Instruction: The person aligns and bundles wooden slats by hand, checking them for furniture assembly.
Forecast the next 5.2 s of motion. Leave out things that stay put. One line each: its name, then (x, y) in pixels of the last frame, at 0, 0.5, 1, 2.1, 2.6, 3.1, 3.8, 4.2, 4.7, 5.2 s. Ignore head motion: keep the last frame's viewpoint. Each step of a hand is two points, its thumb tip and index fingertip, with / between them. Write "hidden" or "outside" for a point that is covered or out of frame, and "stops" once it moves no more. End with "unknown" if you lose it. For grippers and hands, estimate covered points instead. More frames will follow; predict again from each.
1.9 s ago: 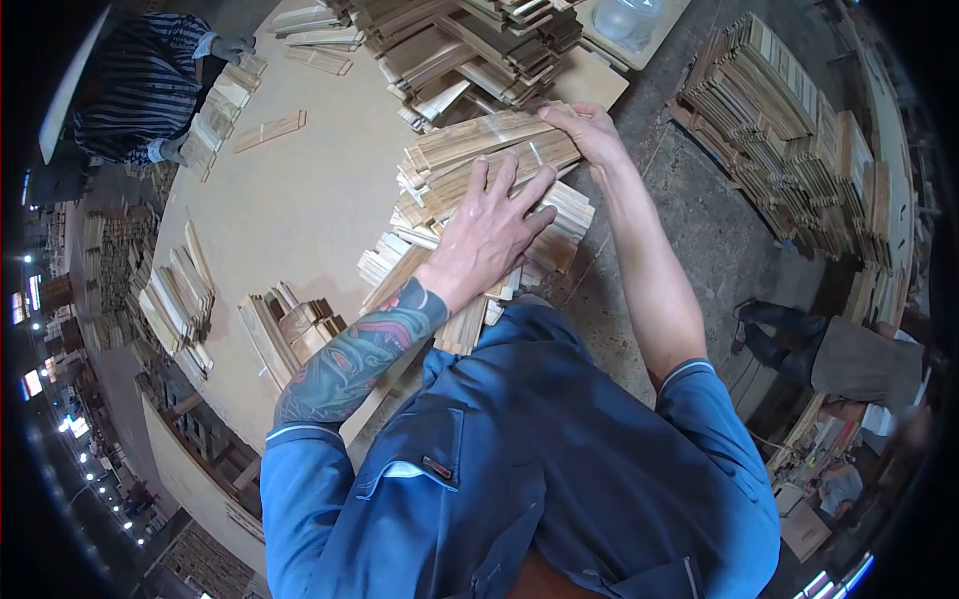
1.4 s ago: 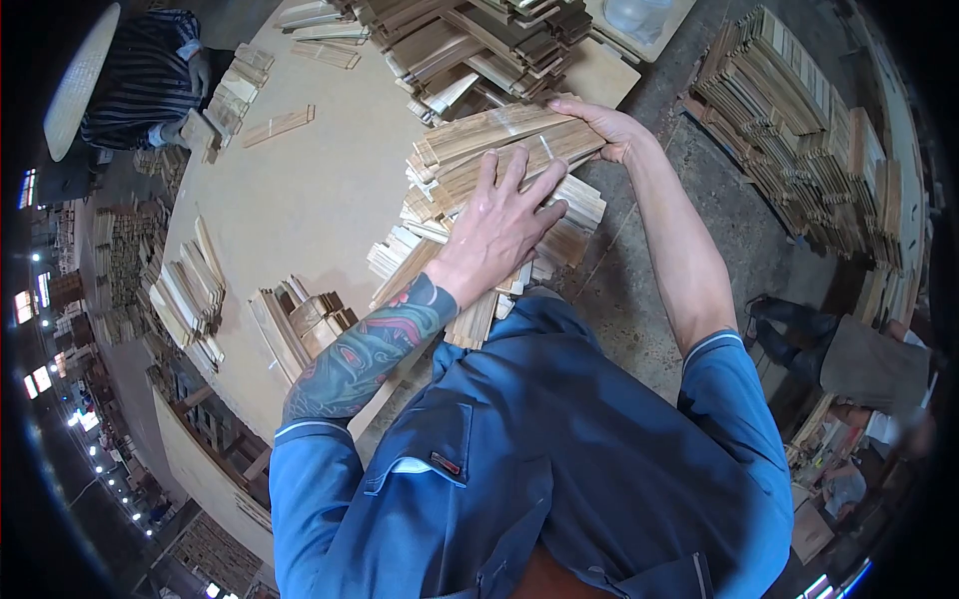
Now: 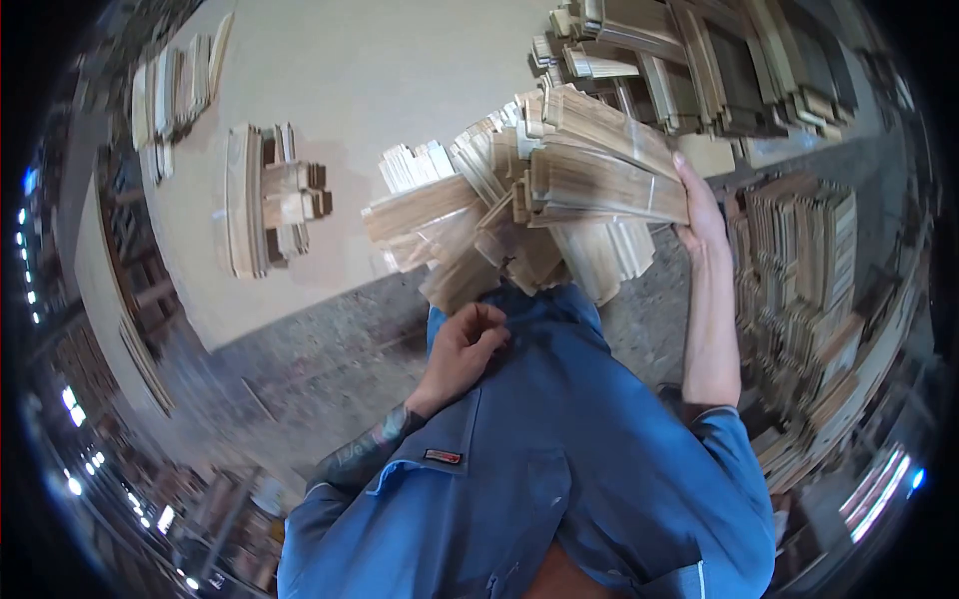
large crisscross stack of slat bundles: (584, 183) (582, 182) (589, 171) (533, 158) (530, 149) (520, 152) (531, 180) (481, 307) (411, 494) (415, 551)
left hand: (507, 334)/(501, 318) (543, 275)/(544, 249) (558, 268)/(556, 242) (487, 243)/(494, 244) (485, 236)/(493, 230) (484, 227)/(495, 214) (513, 281)/(512, 257) (509, 349)/(500, 316) (490, 436)/(482, 423) (455, 515)/(446, 518)

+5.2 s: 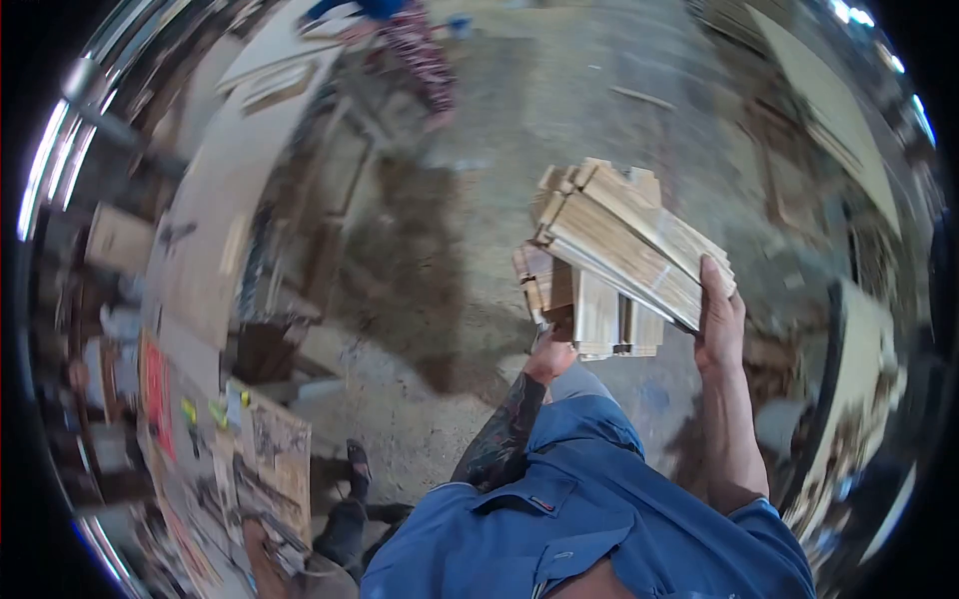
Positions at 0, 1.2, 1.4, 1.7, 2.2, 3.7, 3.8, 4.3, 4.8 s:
large crisscross stack of slat bundles: (617, 258) (254, 128) (244, 130) (242, 130) (218, 130) (205, 131) (204, 129) (219, 129) hidden
left hand: (576, 343)/(583, 328) (304, 165)/(307, 160) (289, 158)/(295, 156) (290, 160)/(293, 154) (265, 171)/(274, 163) (200, 168)/(213, 161) (200, 168)/(212, 162) (309, 86)/(318, 91) (461, 99)/(452, 96)
right hand: (709, 262)/(696, 256) (270, 92)/(278, 94) (263, 95)/(272, 97) (263, 96)/(272, 98) (240, 109)/(249, 112) (245, 150)/(244, 153) (240, 148)/(240, 151) (331, 126)/(337, 125) (538, 315)/(548, 313)

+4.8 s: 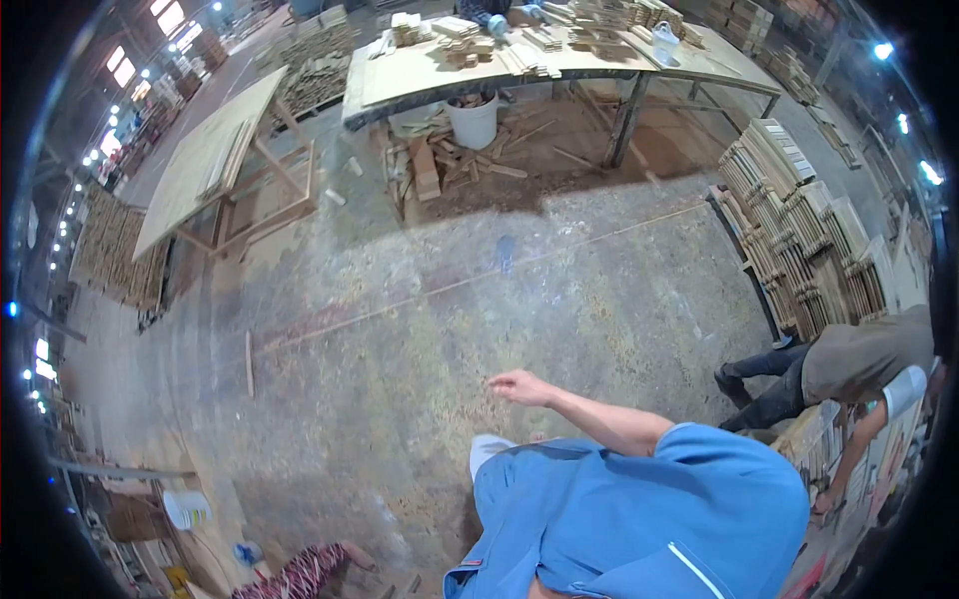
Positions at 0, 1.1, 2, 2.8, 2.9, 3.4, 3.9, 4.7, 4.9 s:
bunch of pale wooden slats: (524, 61) (531, 26) (521, 39) (540, 21) (543, 20) (541, 35) (542, 43) (552, 57) (553, 68)
bundle of tan wooden slats: hidden (541, 49) (541, 49) (541, 49) (541, 49) (544, 47) (544, 54) (539, 60) (538, 76)
left hand: (337, 533)/(337, 541) (506, 67)/(496, 75) (518, 67)/(514, 70) (535, 23)/(533, 28) (537, 21)/(538, 28) (534, 22)/(528, 26) (537, 35)/(533, 36) (516, 58)/(526, 67) (527, 62)/(544, 75)
right hand: (495, 393)/(489, 386) (555, 73)/(560, 80) (533, 64)/(540, 69) (548, 34)/(550, 38) (547, 26)/(548, 31) (548, 41)/(565, 42) (545, 50)/(560, 38) (561, 62)/(567, 52) (566, 71)/(561, 58)

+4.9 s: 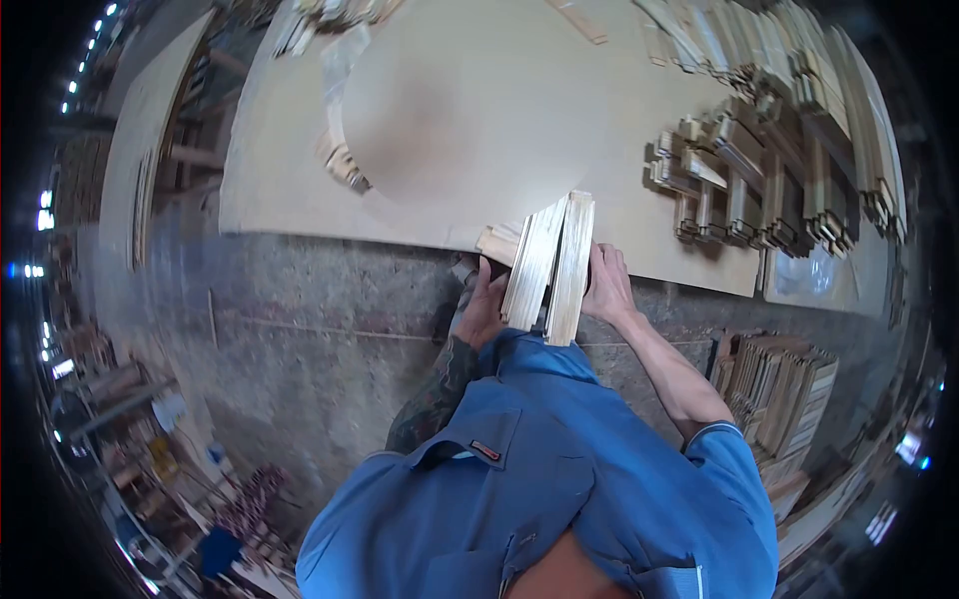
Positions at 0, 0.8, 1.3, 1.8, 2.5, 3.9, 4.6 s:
bunch of pale wooden slats: (550, 267) (349, 481) (315, 559) outside outside outside outside
bundle of tan wooden slats: (517, 252) (344, 475) (322, 563) outside outside stops
left hand: (485, 261)/(525, 268) (333, 496)/(337, 476) (325, 572)/(316, 559) outside outside outside outside
right hand: (568, 289)/(589, 235) (366, 479)/(331, 468) (311, 556)/(297, 557) outside outside outside outside

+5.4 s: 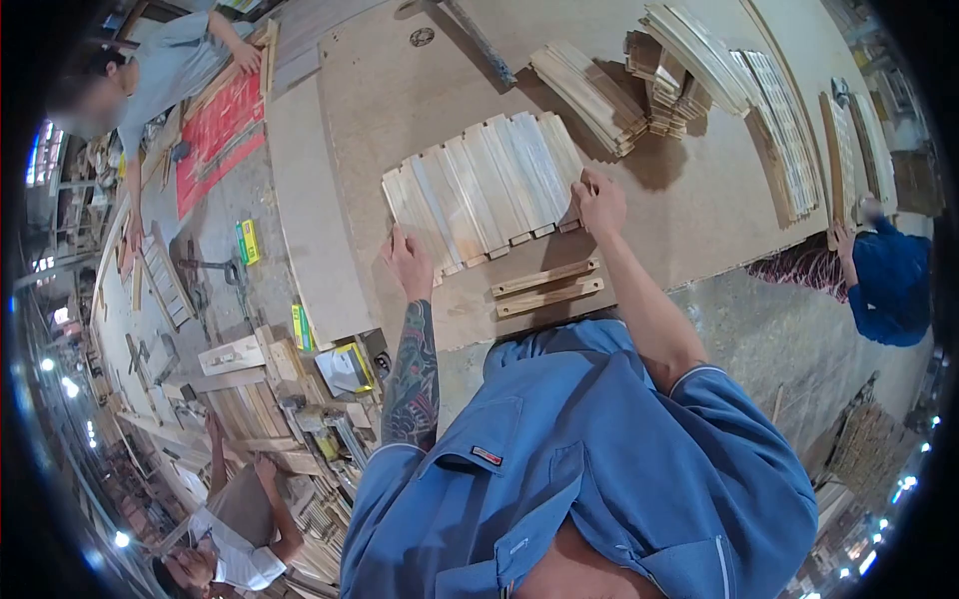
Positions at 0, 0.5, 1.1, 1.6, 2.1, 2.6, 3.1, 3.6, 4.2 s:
long slotted wooden rail: hidden hidden (777, 145) (756, 147) (518, 227) (333, 143) (530, 303) (552, 290) (552, 290)
long slotted wooden rail: hidden hidden (784, 142) (759, 151) (521, 230) (361, 159) (350, 205) stops
single wooden slat: hidden hidden hidden hidden hidden (453, 200) (453, 200) (453, 200) (463, 239)
left hand: (414, 235)/(396, 225) (404, 233)/(392, 220) (627, 181)/(607, 163) (770, 181)/(749, 168) (531, 306)/(500, 291) (336, 186)/(323, 183) (528, 315)/(526, 301) (447, 164)/(441, 146) (445, 190)/(445, 185)
right hand: (576, 186)/(585, 172) (591, 179)/(600, 172) (713, 179)/(710, 171) (750, 239)/(763, 234) (717, 273)/(718, 264) (589, 328)/(595, 307) (578, 303)/(561, 274) (572, 265)/(561, 231) (476, 261)/(476, 246)

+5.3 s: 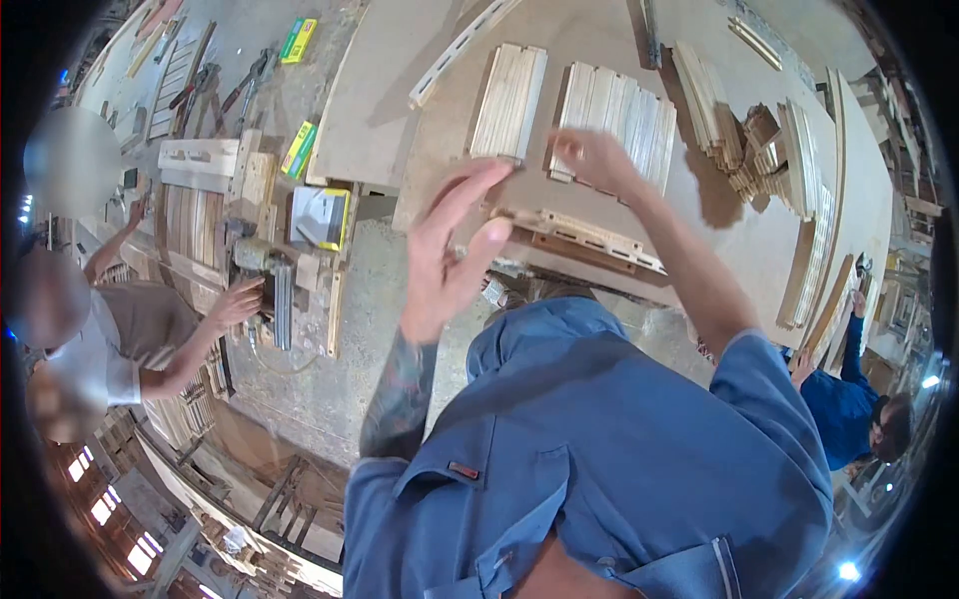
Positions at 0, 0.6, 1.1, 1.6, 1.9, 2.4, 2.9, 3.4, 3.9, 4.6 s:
single wooden slat: (477, 240) (541, 219) (546, 146) hidden hidden hidden hidden hidden hidden hidden
single wooden slat: (572, 112) (570, 167) (589, 176) (582, 196) (577, 182) (567, 155) hidden hidden hidden hidden
single pale wooden slat: hidden hidden hidden hidden hidden (513, 85) (526, 112) (633, 179) (645, 176) (584, 231)
left hand: (505, 209)/(506, 174) (606, 166)/(608, 141) (618, 147)/(613, 115) (624, 113)/(619, 101) (661, 201)/(639, 155) (640, 196)/(606, 152) (636, 203)/(599, 167) (641, 200)/(595, 166) (641, 191)/(592, 157) (638, 178)/(596, 166)
right hand: (560, 152)/(549, 137) (565, 123)/(569, 87) (579, 201)/(589, 188) (557, 226)/(555, 206) (547, 238)/(537, 218) (485, 137)/(492, 90) (518, 159)/(524, 123) (617, 185)/(619, 170) (655, 181)/(637, 172) (588, 248)/(587, 229)

